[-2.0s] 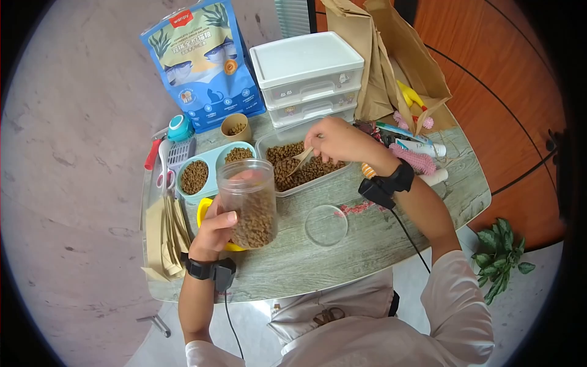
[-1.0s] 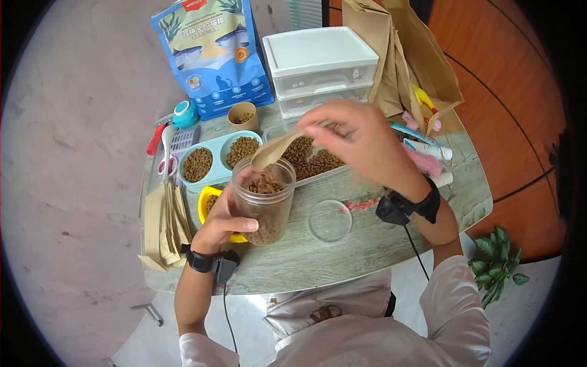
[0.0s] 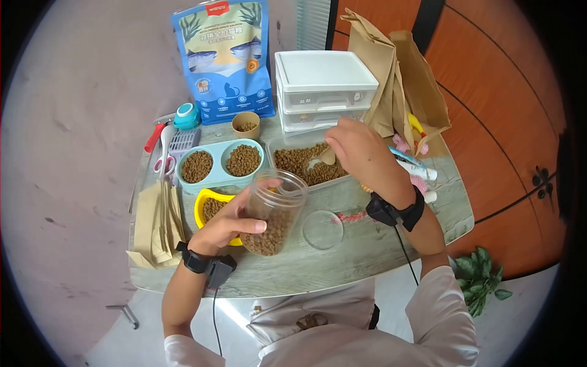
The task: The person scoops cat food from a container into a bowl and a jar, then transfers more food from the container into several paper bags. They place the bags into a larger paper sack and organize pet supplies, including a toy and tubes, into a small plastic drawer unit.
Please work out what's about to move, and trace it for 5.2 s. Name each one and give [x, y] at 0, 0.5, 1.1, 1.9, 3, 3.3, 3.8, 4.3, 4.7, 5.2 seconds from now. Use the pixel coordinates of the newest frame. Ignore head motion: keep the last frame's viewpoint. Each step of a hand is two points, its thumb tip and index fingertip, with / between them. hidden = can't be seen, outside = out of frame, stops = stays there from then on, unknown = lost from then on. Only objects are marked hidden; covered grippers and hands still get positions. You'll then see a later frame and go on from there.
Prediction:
clear plastic jar: [272, 213] [271, 215] [263, 206] [239, 175] [243, 177] [250, 177] [255, 180] [267, 191] [261, 185] [252, 182]
wooden spoon: [331, 151] [340, 167] [313, 162] [316, 151] [321, 147] [321, 145] [321, 133] [285, 153] [300, 125] [332, 146]
left hand: [266, 230]/[278, 182] [261, 220]/[278, 188] [252, 213]/[271, 180] [262, 207]/[224, 143] [253, 201]/[234, 145] [268, 211]/[240, 147] [270, 214]/[246, 151] [278, 220]/[260, 160] [274, 220]/[252, 155] [262, 206]/[242, 152]
right hand: [332, 141]/[333, 140] [343, 147]/[343, 152] [323, 147]/[317, 154] [328, 131]/[322, 140] [333, 125]/[329, 135] [335, 120]/[330, 131] [338, 110]/[331, 120] [312, 132]/[298, 138] [334, 110]/[318, 112] [335, 128]/[338, 132]

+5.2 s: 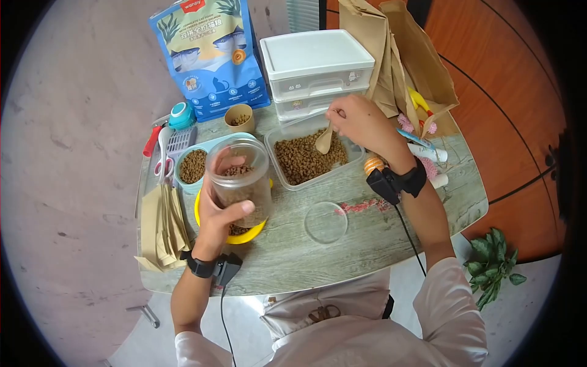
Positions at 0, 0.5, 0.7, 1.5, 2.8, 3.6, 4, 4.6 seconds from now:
clear plastic jar: [241, 182] [246, 185] [242, 182] [254, 187] [263, 202] [266, 204] [262, 202] [264, 199]
wooden spoon: [328, 133] [311, 149] [311, 146] [306, 126] hidden [312, 146] [314, 144] [317, 129]
left hand: [252, 207]/[231, 150] [237, 202]/[242, 154] [246, 208]/[234, 150] [263, 216]/[246, 155] [249, 220]/[265, 170] [249, 223]/[270, 174] [246, 223]/[265, 170] [260, 230]/[265, 165]
right hand: [330, 113]/[334, 117] [318, 134]/[314, 143] [318, 131]/[314, 139] [328, 105]/[320, 113] [334, 125]/[334, 126] [319, 134]/[312, 141] [321, 128]/[315, 137] [330, 106]/[324, 116]

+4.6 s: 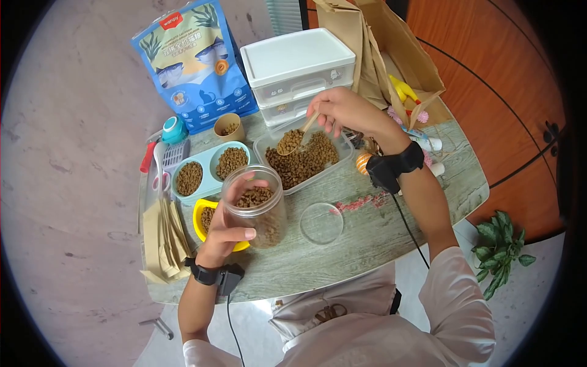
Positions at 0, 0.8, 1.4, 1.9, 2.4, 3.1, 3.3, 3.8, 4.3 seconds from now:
clear plastic jar: [255, 206] [253, 202] [260, 213] [258, 212] [251, 205] [262, 210] [263, 211] [247, 198] [233, 191]
wooden spoon: [303, 131] [280, 128] [320, 151] [300, 155] [302, 148] [294, 128] [276, 146] [271, 128] [321, 127]
left hand: [252, 237]/[254, 172] [253, 234]/[248, 170] [243, 234]/[261, 180] [241, 234]/[260, 180] [240, 229]/[248, 173] [258, 239]/[260, 176] [261, 240]/[261, 177] [263, 234]/[234, 166] [229, 214]/[220, 163]
right hand: [313, 107]/[309, 117] [304, 108]/[295, 112] [323, 131]/[322, 132] [302, 142]/[298, 148] [309, 126]/[304, 132] [312, 104]/[303, 110] [295, 122]/[286, 130] [299, 111]/[284, 113] [323, 109]/[324, 109]

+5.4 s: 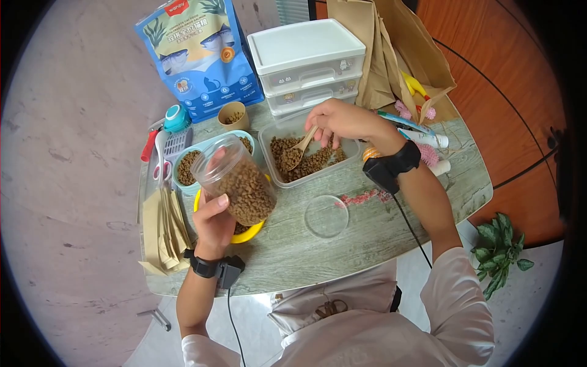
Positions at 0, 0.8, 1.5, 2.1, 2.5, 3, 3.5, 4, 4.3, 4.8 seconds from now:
clear plastic jar: [235, 181] [246, 192] [266, 201] [248, 192] [249, 194] [265, 200] [251, 190] [258, 192] [264, 196] [256, 193]
wooden spoon: [303, 145] [306, 118] [267, 158] [320, 106] [328, 140] [306, 153] [305, 144] [302, 119] [281, 145] [286, 113]
left hand: [222, 198]/[224, 153] [241, 214]/[240, 155] [261, 234]/[262, 168] [249, 227]/[238, 155] [245, 232]/[238, 158] [255, 232]/[257, 165] [244, 223]/[242, 159] [257, 225]/[250, 157] [263, 228]/[256, 163] [259, 229]/[248, 158]
right hand: [313, 121]/[308, 131] [321, 94]/[314, 102] [293, 127]/[278, 136] [336, 89]/[331, 91] [334, 117]/[332, 120] [311, 135]/[308, 143] [314, 122]/[310, 130] [323, 92]/[315, 101] [306, 117]/[293, 126] [319, 100]/[305, 100]

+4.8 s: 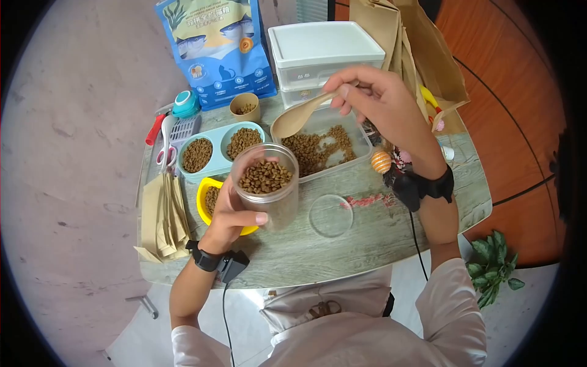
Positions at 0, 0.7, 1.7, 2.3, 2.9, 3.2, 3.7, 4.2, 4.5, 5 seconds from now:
clear plastic jar: [267, 185] [251, 173] [268, 181] [263, 178] [251, 171] [236, 173] [232, 176] [228, 176] [229, 175] [237, 176]
wooden spoon: [307, 108] [315, 149] [304, 121] [302, 93] [331, 124] [332, 141] [330, 151] [313, 168] stops
clear round jar lid: [331, 216] [331, 216] [331, 216] [331, 216] [331, 216] [331, 216] [331, 216] [331, 216] [331, 214] [329, 181]
left hand: [268, 222]/[261, 150] [276, 211]/[231, 143] [278, 211]/[256, 145] [279, 217]/[247, 148] [264, 205]/[237, 140] [227, 191]/[227, 138] [241, 203]/[218, 134] [240, 198]/[210, 133] [235, 194]/[213, 133] [244, 196]/[223, 136]
right hand: [342, 99]/[327, 97] [323, 132]/[317, 139] [332, 99]/[320, 105] [345, 81]/[329, 78] [342, 108]/[340, 107] [342, 126]/[343, 127] [365, 134]/[366, 129] [338, 248]/[317, 207] [333, 245]/[313, 202] [322, 222]/[300, 164]

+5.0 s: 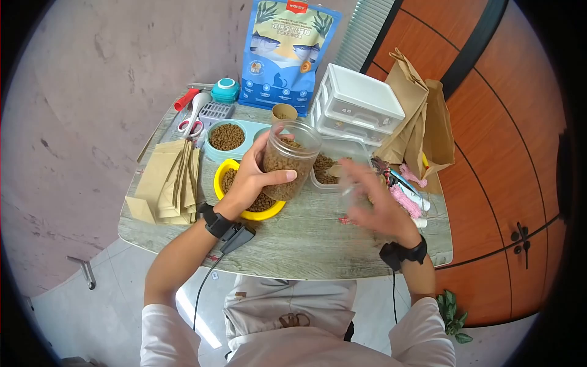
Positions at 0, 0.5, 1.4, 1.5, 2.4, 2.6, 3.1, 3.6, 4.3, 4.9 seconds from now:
clear plastic jar: [289, 161] [295, 171] [293, 203] [298, 200] [303, 212] [306, 198] [310, 210] [307, 208] [307, 214] [305, 219]
clear round jar lid: [349, 190] [324, 131] [310, 168] [315, 166] [324, 187] [320, 173] [327, 187] [326, 183] [328, 195] [325, 196]
left hand: [295, 176]/[284, 126] [291, 185]/[299, 139] [264, 191]/[307, 178] [275, 193]/[311, 175] [295, 215]/[321, 181] [306, 208]/[320, 170] [298, 220]/[323, 176] [294, 214]/[321, 174] [292, 218]/[321, 181] [292, 214]/[320, 187]
right hand: [346, 215]/[341, 168] [342, 142]/[348, 120] [331, 197]/[294, 165] [331, 194]/[299, 161] [318, 206]/[297, 162] [309, 188]/[299, 152] [337, 212]/[309, 166] [335, 204]/[315, 148] [334, 215]/[304, 167] [322, 214]/[299, 166]

